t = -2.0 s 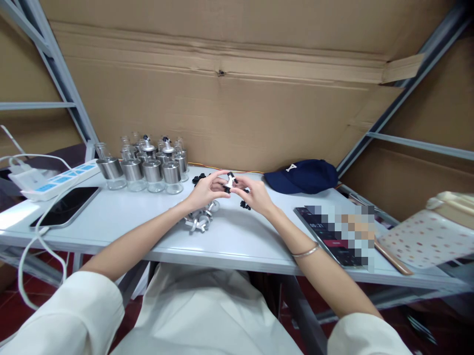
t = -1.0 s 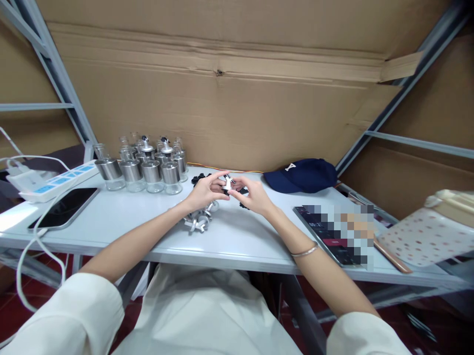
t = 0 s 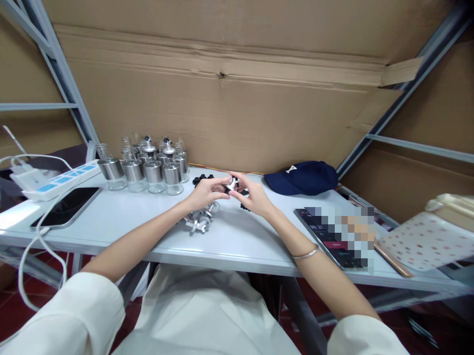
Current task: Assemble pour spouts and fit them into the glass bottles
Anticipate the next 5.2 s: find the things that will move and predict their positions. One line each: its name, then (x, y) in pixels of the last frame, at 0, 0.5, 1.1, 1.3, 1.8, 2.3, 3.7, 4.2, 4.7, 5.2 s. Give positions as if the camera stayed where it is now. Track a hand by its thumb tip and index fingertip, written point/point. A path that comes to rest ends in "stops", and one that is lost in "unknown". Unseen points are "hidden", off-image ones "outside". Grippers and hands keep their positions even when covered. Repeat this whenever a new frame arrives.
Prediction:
glass bottle with steel sleeve: (113, 171) (113, 171) (113, 171) (113, 171) (113, 171) (113, 171) hidden (182, 162) (178, 172) (176, 172)
glass bottle with steel sleeve: (133, 173) (133, 173) (131, 173) (124, 170) (184, 163) (174, 172) (159, 170) stops
steel-sleeved bottle with spout: (150, 158) (150, 158) (150, 158) (150, 158) (150, 158) (150, 158) (150, 158) (150, 158) (150, 158) (108, 168)
left hand: (229, 198)/(232, 180) (198, 158)/(202, 145) (133, 150)/(124, 143) (121, 140)/(110, 135) (184, 126)/(175, 125) (180, 145)/(176, 144) unknown
right hand: (231, 193)/(229, 173) (236, 185)/(237, 167) (236, 185)/(237, 167) (235, 185)/(236, 167) (236, 185)/(236, 166) (234, 186)/(235, 167) (233, 188)/(233, 169) stops

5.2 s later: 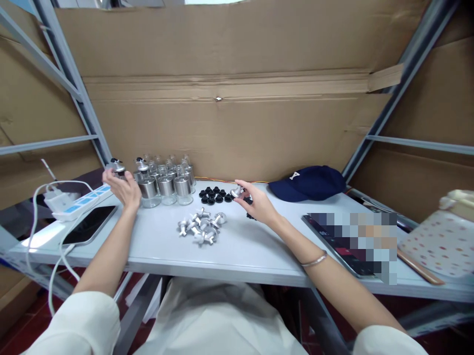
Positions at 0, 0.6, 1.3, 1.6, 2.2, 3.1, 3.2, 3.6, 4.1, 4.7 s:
silver pour spout with black stopper: (238, 191) (238, 191) (239, 190) (253, 179) (260, 175) (252, 182) (252, 181) (252, 181) (247, 181) (245, 183)
glass bottle with steel sleeve: (183, 187) (183, 187) (187, 187) (227, 185) (242, 219) (240, 222) stops
steel-sleeved bottle with spout: (124, 187) (132, 185) (138, 184) stops
left hand: (129, 172)/(115, 167) (146, 179)/(134, 170) (187, 170)/(187, 165) (229, 168)/(229, 161) (249, 203)/(245, 195) (246, 208)/(243, 192) (245, 208)/(243, 192) (245, 208)/(242, 192) (247, 210)/(237, 181) (249, 211)/(244, 183)
right hand: (237, 199)/(234, 182) (236, 199)/(234, 182) (236, 199)/(235, 181) (252, 188)/(253, 171) (259, 188)/(248, 180) (250, 196)/(255, 186) (251, 196)/(257, 187) (251, 195)/(254, 185) (248, 199)/(245, 184) (245, 202)/(244, 185)

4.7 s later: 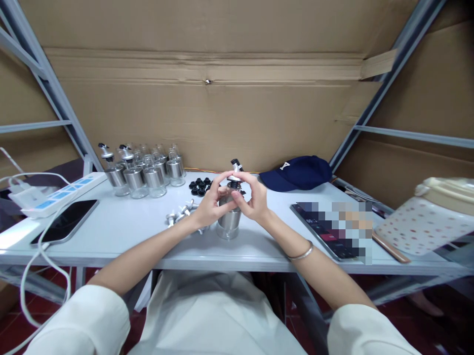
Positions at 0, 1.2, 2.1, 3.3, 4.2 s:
silver pour spout with black stopper: (236, 174) (235, 177) (235, 181) (218, 165) (138, 161)
glass bottle with steel sleeve: (229, 217) (230, 218) (230, 219) (221, 203) (149, 189)
left hand: (239, 203)/(234, 173) (239, 203)/(231, 182) (240, 206)/(229, 187) (222, 186)/(212, 170) (151, 164)/(146, 163)
right hand: (235, 193)/(233, 175) (236, 195)/(240, 179) (232, 194)/(239, 187) (249, 188)/(247, 180) (241, 187)/(237, 186)

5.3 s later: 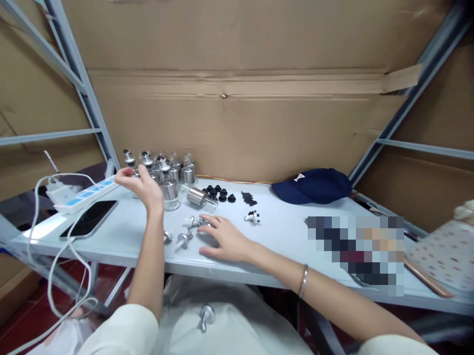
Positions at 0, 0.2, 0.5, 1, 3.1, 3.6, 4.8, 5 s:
pile of silver spout bodies: (190, 231) (192, 229) (205, 232) (210, 235) (211, 239) (225, 235) (218, 236) (218, 236)
left hand: (145, 173)/(136, 170) (182, 209)/(185, 209) (205, 225)/(207, 226) (215, 241)/(216, 234) (193, 301)/(189, 303) (227, 227)/(227, 224) (181, 195)/(167, 173) (178, 196)/(164, 174)
right hand: (202, 253)/(198, 234) (207, 243)/(203, 236) (206, 247)/(205, 236) (223, 239)/(219, 241) (235, 230)/(239, 236) (234, 228)/(237, 234) (220, 210)/(223, 203) (211, 207)/(215, 198)

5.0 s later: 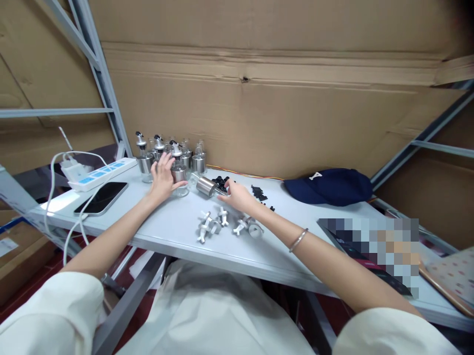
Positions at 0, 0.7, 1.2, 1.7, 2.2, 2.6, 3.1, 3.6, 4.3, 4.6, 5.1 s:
glass bottle with steel sleeve: (206, 185) (198, 168) (193, 172) stops
silver spout body: hidden hidden hidden hidden hidden hidden (229, 207) (225, 209) (230, 185) (231, 185) (243, 186)
left hand: (187, 182)/(175, 159) (179, 176)/(174, 163) (178, 177)/(175, 164) (186, 185)/(179, 164) (223, 250)/(228, 212) (216, 241)/(232, 211) (224, 209)/(230, 203) (226, 207)/(227, 204) (225, 182)/(221, 182) (227, 183)/(221, 182) (238, 201)/(239, 186)
right hand: (219, 197)/(225, 188) (205, 162)/(203, 159) (193, 157)/(187, 152) (212, 173)/(204, 162) (238, 246)/(227, 207) (235, 242)/(222, 206) (235, 210)/(229, 205) (231, 212)/(228, 210) (237, 192)/(237, 186) (238, 189)/(237, 184) (248, 182)/(242, 180)

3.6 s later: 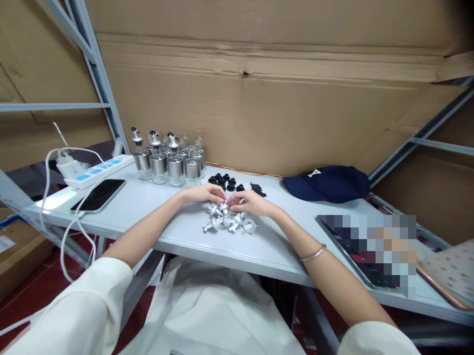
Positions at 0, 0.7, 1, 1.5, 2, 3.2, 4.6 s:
silver spout body: (224, 206) (230, 182) (230, 182) (242, 183) (234, 184) (241, 187) (245, 189)
left hand: (225, 204)/(226, 201) (225, 179)/(220, 179) (226, 180)/(220, 179) (238, 198)/(239, 183) (237, 199)/(241, 188) (237, 201)/(243, 191) (238, 201)/(249, 191)
right hand: (230, 209)/(227, 208) (236, 189)/(236, 183) (237, 187)/(237, 181) (247, 179)/(241, 177) (258, 176)/(254, 178) (248, 182)/(248, 181) (252, 186)/(240, 183)

